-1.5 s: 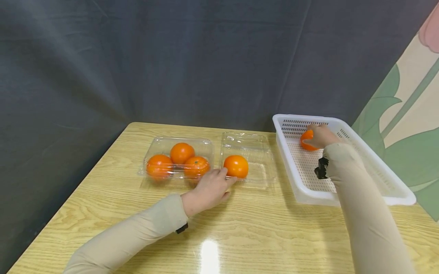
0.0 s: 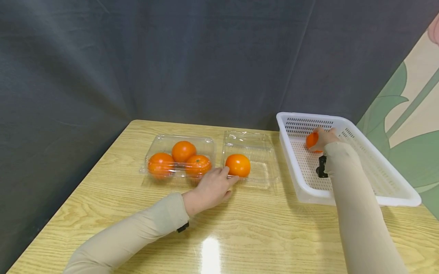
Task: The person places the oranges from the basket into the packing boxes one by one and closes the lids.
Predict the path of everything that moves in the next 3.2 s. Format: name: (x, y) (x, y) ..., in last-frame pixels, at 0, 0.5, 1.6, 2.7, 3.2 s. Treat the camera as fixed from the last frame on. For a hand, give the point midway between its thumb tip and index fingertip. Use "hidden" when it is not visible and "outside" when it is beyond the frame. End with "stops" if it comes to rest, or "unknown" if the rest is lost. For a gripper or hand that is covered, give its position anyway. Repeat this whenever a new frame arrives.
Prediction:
orange: (313, 142) (314, 146) (315, 147) (321, 140) (322, 135)
right hand: (316, 142) (316, 145) (319, 147) (324, 138) (325, 134)

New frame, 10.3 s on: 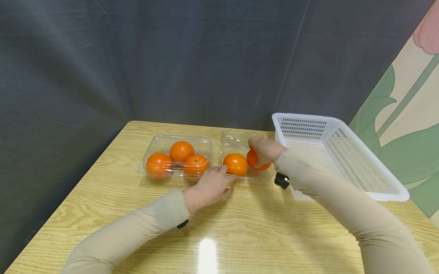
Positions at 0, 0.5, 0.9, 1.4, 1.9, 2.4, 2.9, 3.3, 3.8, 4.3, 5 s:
left hand: (238, 184) (239, 184) (239, 184) (239, 183) (238, 184) (241, 153) (237, 136) (237, 137) (237, 138) (238, 138) (234, 137)
right hand: (259, 158) (257, 160) (256, 161) (255, 162) (256, 160) (261, 140) (261, 140) (259, 143) (260, 144) (261, 140) (262, 136)

